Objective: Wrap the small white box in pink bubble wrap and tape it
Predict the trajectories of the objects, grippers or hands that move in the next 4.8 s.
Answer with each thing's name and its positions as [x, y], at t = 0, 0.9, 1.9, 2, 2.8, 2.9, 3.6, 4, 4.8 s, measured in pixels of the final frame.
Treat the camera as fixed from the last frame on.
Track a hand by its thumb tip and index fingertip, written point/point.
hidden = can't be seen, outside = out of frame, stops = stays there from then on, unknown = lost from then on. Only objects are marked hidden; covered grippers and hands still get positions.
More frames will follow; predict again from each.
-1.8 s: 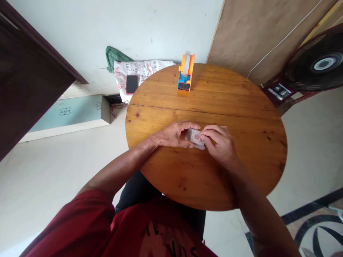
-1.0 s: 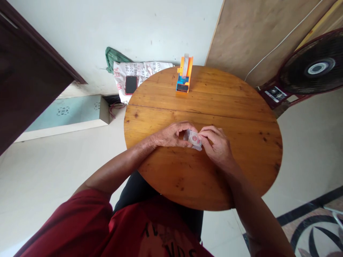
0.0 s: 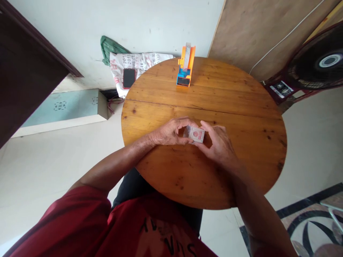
left hand: [194, 143]/[199, 130] [193, 145]/[199, 131] [194, 144]/[198, 133] [194, 145]/[198, 133] [192, 146]/[199, 131] [192, 146]/[198, 132] [188, 145]/[198, 123] [190, 143]/[200, 124] [192, 147]/[198, 126]
right hand: [196, 141]/[199, 122] [202, 131]/[197, 133] [199, 134]/[196, 139] [199, 136]/[195, 139] [206, 137]/[200, 135] [206, 138]/[199, 134] [201, 144]/[201, 124] [198, 141]/[202, 118] [199, 133]/[198, 134]

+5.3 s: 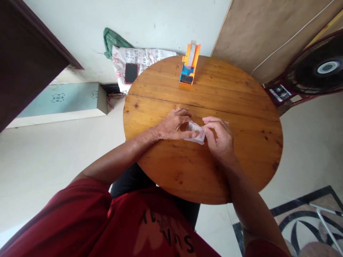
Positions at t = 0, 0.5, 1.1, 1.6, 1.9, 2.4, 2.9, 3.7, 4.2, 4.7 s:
small white box: [196, 132] [198, 140] [192, 146] [191, 148] [194, 140] [195, 139] [196, 140] [196, 137] [196, 137] [197, 134]
pink bubble wrap sheet: [196, 133] [202, 135] [202, 136] [200, 133] [199, 128] [200, 129] [198, 131] [202, 125] stops
left hand: [197, 137]/[193, 125] [195, 150]/[205, 127] [201, 133]/[200, 133] [204, 121]/[199, 123] [209, 119]/[205, 118] [211, 112]/[201, 117] [211, 109]/[202, 111] [202, 98]/[197, 110] [199, 97]/[191, 100] [205, 126]/[191, 134]
right hand: [207, 128]/[203, 130] [225, 123]/[220, 124] [232, 116]/[227, 119] [229, 99]/[225, 103] [230, 84]/[224, 89] [215, 108]/[214, 111] [203, 115]/[207, 111] [221, 109]/[221, 114] stops

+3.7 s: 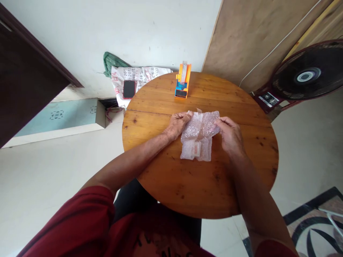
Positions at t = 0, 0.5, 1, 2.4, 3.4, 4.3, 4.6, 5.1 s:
small white box: [193, 148] [194, 148] [195, 146] [195, 146] [195, 146] [195, 146] [196, 146] [200, 140]
pink bubble wrap sheet: [198, 136] [199, 135] [200, 135] [196, 131] [193, 146] [191, 146] [191, 144] [191, 147]
left hand: [196, 111]/[192, 122] [193, 111]/[186, 114] [201, 138]/[189, 145] [186, 145]/[186, 135] [191, 192]/[189, 195] [202, 179]/[198, 178] [200, 181]/[200, 176] [199, 182]/[205, 171]
right hand: [215, 121]/[216, 125] [216, 119]/[217, 123] [214, 119]/[215, 124] [219, 123]/[216, 124] [217, 126]/[214, 127] [213, 130]/[209, 133] [199, 146]/[195, 137] [202, 146]/[198, 139]

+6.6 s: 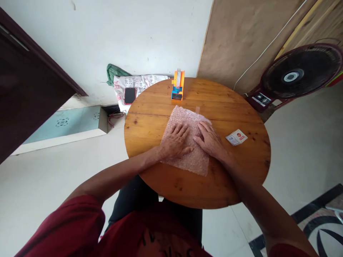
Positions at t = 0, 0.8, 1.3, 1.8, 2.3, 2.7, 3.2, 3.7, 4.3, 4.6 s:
small white box: [236, 137] [236, 137] [236, 137] [236, 137] [236, 137] [236, 137] [236, 137] [241, 130] [182, 132] [197, 136]
left hand: [194, 149]/[190, 130] [189, 144]/[186, 130] [190, 144]/[185, 129] [190, 149]/[194, 138] [192, 158]/[193, 138] [190, 162]/[195, 139] [189, 162]/[195, 140] [187, 161]/[195, 141] [189, 160]/[197, 138] [187, 156]/[195, 140]
right hand: [195, 136]/[196, 124] [201, 133]/[202, 123] [198, 135]/[199, 126] [202, 133]/[200, 125] [199, 148]/[200, 131] [203, 152]/[203, 134] [229, 135]/[230, 124] [234, 135]/[239, 124] [183, 135]/[180, 126] [197, 139]/[195, 131]

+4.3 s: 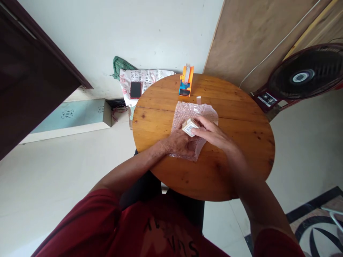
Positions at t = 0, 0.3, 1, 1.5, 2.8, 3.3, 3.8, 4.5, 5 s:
small white box: [190, 128] [205, 132] [196, 134] [196, 135] [195, 134] [194, 133] [195, 134] [198, 134] [195, 133]
left hand: [195, 155]/[203, 134] [194, 151]/[202, 137] [182, 135]/[193, 126] [185, 134]/[193, 127] [181, 135]/[193, 127] [184, 152]/[190, 144] [187, 152]/[186, 153] [193, 136]/[192, 136] [188, 147]/[189, 145]
right hand: [192, 130]/[189, 122] [205, 135]/[203, 127] [198, 141]/[196, 128] [197, 141]/[196, 130] [196, 140]/[196, 127] [198, 142]/[197, 124] [197, 141]/[195, 126] [213, 129]/[204, 128] [197, 141]/[195, 128]

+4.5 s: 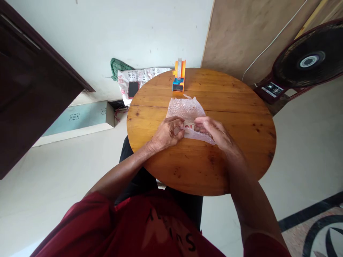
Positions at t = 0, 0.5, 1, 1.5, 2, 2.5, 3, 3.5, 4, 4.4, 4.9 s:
small white box: [189, 128] [188, 128] [189, 127] [190, 127] [189, 131] [188, 132] [185, 131] [182, 130] stops
pink bubble wrap sheet: [189, 121] [187, 125] [186, 125] [187, 118] [188, 122] [186, 123] [185, 121] [181, 122] [181, 122] [181, 122] [184, 119]
left hand: [184, 131]/[182, 131] [180, 142]/[181, 140] [180, 140]/[180, 138] [188, 126]/[186, 123] [189, 130]/[183, 129] [187, 130]/[182, 128] [187, 129]/[185, 125] [172, 128]/[171, 126] [170, 133]/[164, 135] [178, 132]/[171, 131] [180, 130]/[180, 129]
right hand: [202, 122]/[195, 122] [189, 136]/[187, 123] [190, 133]/[188, 119] [197, 130]/[196, 122] [200, 131]/[204, 136] [200, 130]/[201, 128] [187, 133]/[186, 134] [187, 133]/[183, 133] stops

